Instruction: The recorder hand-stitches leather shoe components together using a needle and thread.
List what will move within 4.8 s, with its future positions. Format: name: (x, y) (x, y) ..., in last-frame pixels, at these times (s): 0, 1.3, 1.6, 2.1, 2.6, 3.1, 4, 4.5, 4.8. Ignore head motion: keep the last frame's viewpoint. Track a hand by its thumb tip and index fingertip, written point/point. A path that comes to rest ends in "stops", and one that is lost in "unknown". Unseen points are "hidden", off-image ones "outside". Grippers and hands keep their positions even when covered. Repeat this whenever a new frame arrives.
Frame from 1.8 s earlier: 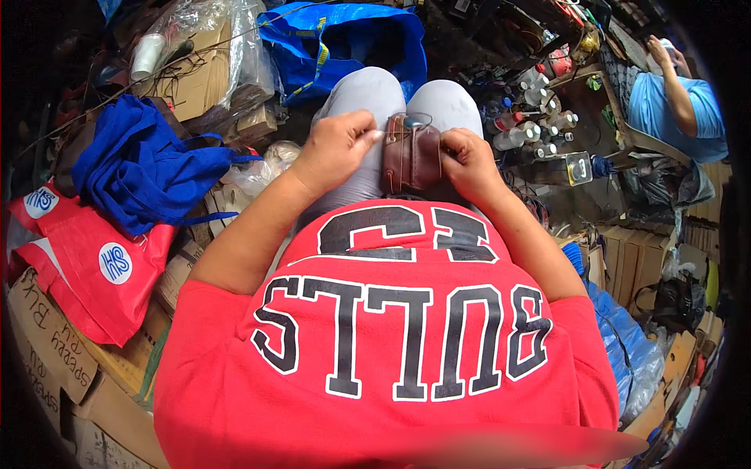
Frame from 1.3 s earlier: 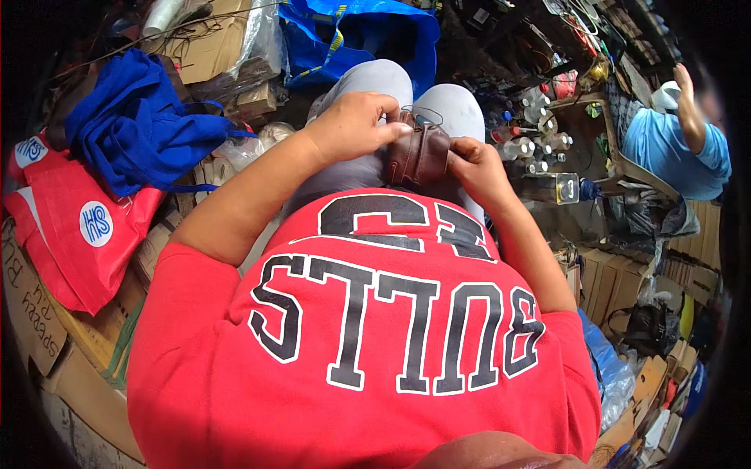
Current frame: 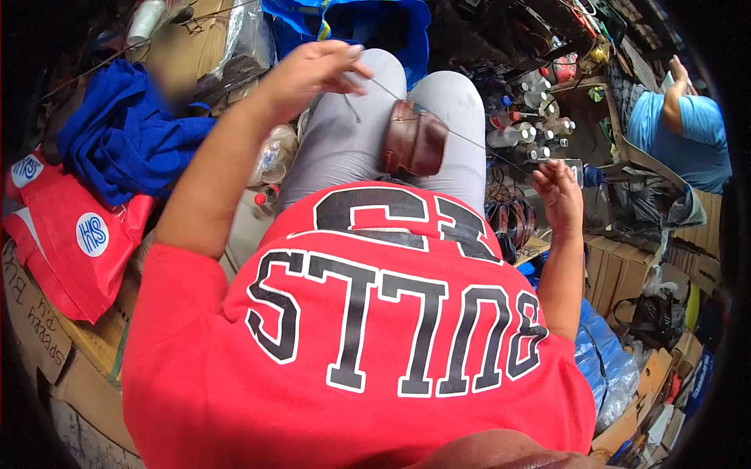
dark brown leather shoe upper: (415, 141) (418, 148) (417, 149) (410, 148) (413, 150) (423, 144) (424, 149) (426, 157) (426, 157)
needle with dark thread: (352, 108) (409, 118) (411, 119) (408, 119) (411, 125) (434, 132) (476, 145) (529, 188) (545, 143)
left hand: (356, 45)/(363, 67) (397, 119)/(406, 115) (402, 119)/(408, 118) (385, 112)/(397, 115) (406, 132)/(409, 113) (419, 168)/(426, 115) (415, 158)/(418, 120) (457, 163)/(437, 145) (579, 143)/(564, 136)
right hand: (562, 164)/(555, 165) (439, 137)/(444, 156) (438, 138)/(443, 156) (443, 149)/(440, 140) (434, 146)/(434, 139) (435, 149)/(435, 143) (525, 114)/(507, 121) (561, 193)/(557, 173) (539, 165)/(530, 154)

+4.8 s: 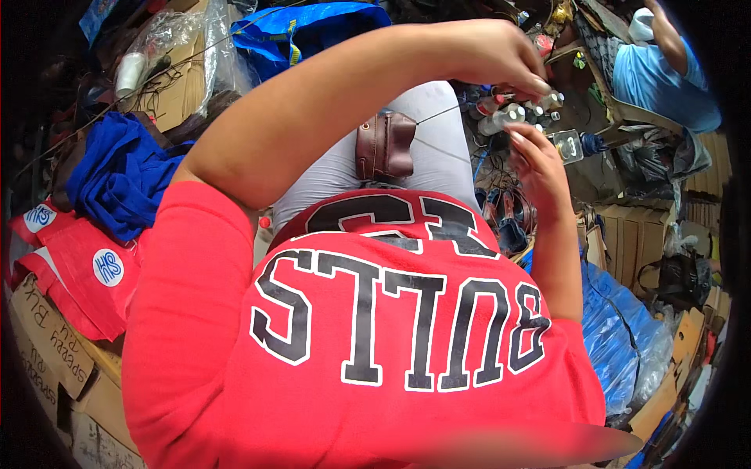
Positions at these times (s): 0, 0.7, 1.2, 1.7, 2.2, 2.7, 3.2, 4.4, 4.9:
dark brown leather shoe upper: (386, 145) (386, 145) (386, 145) (339, 124) (378, 121) stops
needle with dark thread: (516, 111) (510, 98) (452, 115) (273, 54) (305, 70) (456, 49) outside (415, 124) (314, 79)
left hand: (547, 100)/(533, 99) (491, 107)/(488, 108) (393, 13)/(401, 33) (259, 47)/(235, 42) (192, 29)/(231, 15) outside outside/(450, 9) outside (420, 75)/(422, 93)
right hand: (519, 136)/(508, 127) (532, 86)/(534, 74) (552, 129)/(535, 108) (367, 123)/(383, 137) (504, 62)/(475, 51) outside/(467, 14) outside (508, 111)/(461, 136) (551, 6)/outside

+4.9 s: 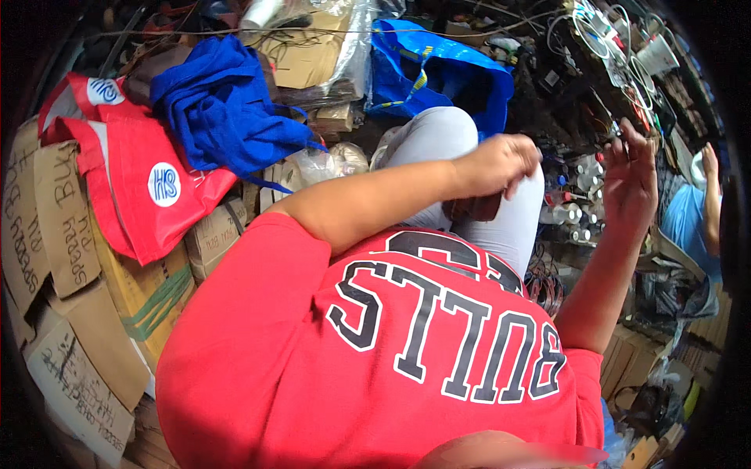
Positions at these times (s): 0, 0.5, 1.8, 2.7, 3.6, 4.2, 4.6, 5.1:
needle with dark thread: (457, 125) (409, 87) (492, 152) (511, 146) (315, 21) hidden hidden hidden
blue-handled scissors: hidden hidden hidden (531, 183) (558, 173) (565, 180) (586, 167) hidden
left hand: (535, 163)/(528, 177) (423, 102)/(422, 104) (505, 144)/(506, 136) (515, 138)/(518, 136) (337, 3)/(328, 11) (271, 58)/(265, 54) (263, 52)/(268, 43) (328, 54)/(317, 54)
right hand: (648, 150)/(633, 132) (638, 148)/(629, 145) (576, 135)/(581, 133) (535, 212)/(541, 180) (559, 201)/(563, 182) (563, 203)/(565, 189) (578, 181)/(575, 177) (581, 149)/(592, 154)

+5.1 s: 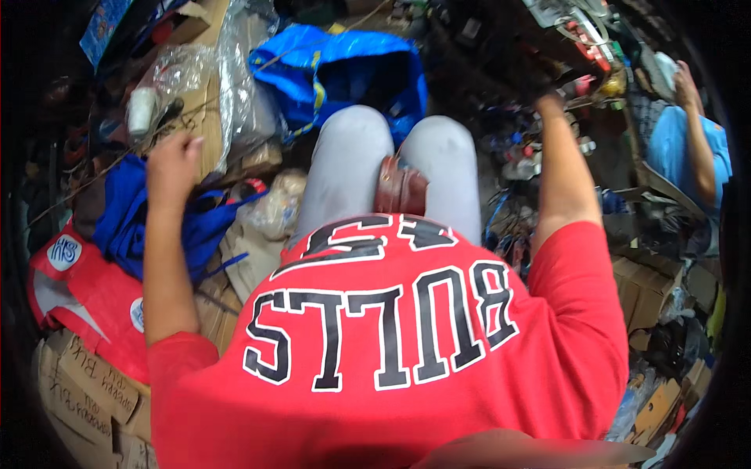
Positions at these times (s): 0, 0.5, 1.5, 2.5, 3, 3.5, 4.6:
dark brown leather shoe upper: (401, 190) (405, 189) (533, 289) (490, 298) stops
left hand: (205, 135)/(198, 136) (403, 208)/(404, 185) (424, 238)/(436, 220) (334, 128)/(354, 109) unknown
right hand: (531, 91)/(545, 92) (519, 80)/(522, 67) (505, 302)/(513, 301) (452, 327)/(466, 317) (464, 318)/(479, 314) (497, 208)/(510, 193) (487, 223)/(514, 198)

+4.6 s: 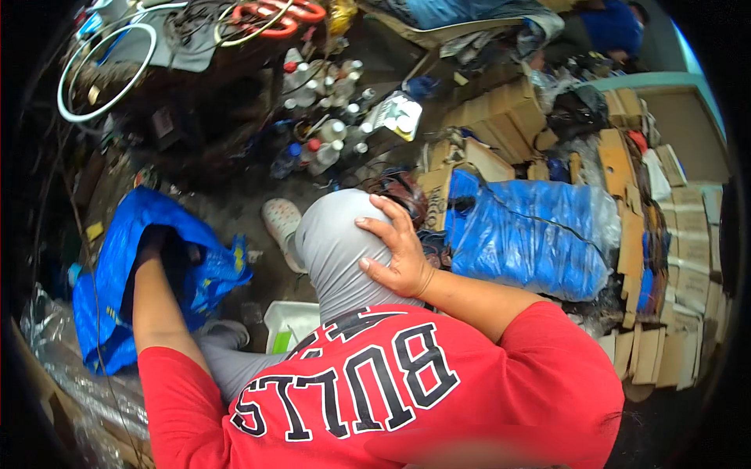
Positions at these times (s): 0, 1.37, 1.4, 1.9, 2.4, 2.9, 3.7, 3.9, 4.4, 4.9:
dark brown leather shoe upper: (422, 254) (422, 254) (422, 254) (422, 254) (425, 260) (448, 254) (431, 212) (409, 206) (370, 249) (370, 249)
right hand: (365, 263)/(361, 222) (407, 254)/(405, 217) (421, 251)/(420, 216) (441, 318)/(438, 320) (413, 309)/(419, 298) (432, 287)/(443, 280) (413, 237)/(414, 230) (385, 244)/(391, 236) (382, 248)/(380, 240) (391, 288)/(394, 286)

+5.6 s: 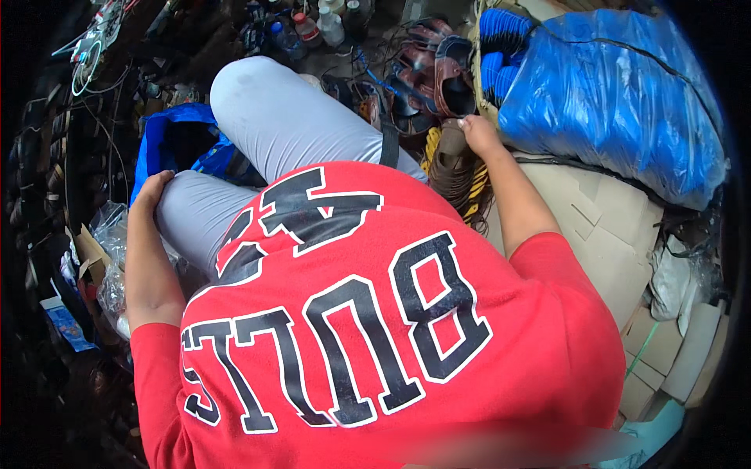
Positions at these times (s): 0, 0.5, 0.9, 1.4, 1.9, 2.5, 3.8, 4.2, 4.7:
tan leather shoe upper: (452, 147) (359, 44) (238, 67) (226, 74) (205, 56) (248, 28) (192, 80) (186, 139) (200, 139)
left hand: (171, 174)/(176, 184) (187, 93)/(232, 60) (212, 98)/(216, 85) (195, 86)/(205, 80) (156, 63)/(168, 55) (200, 118)/(207, 112) (179, 113)/(212, 104) (187, 104)/(199, 92) (191, 107)/(200, 106)
right hand: (455, 120)/(462, 122) (516, 5)/outside outside/(360, 2) (398, 1)/(352, 5) outside outside (340, 14)/(312, 7) (310, 143)/(282, 127) (313, 152)/(285, 141)

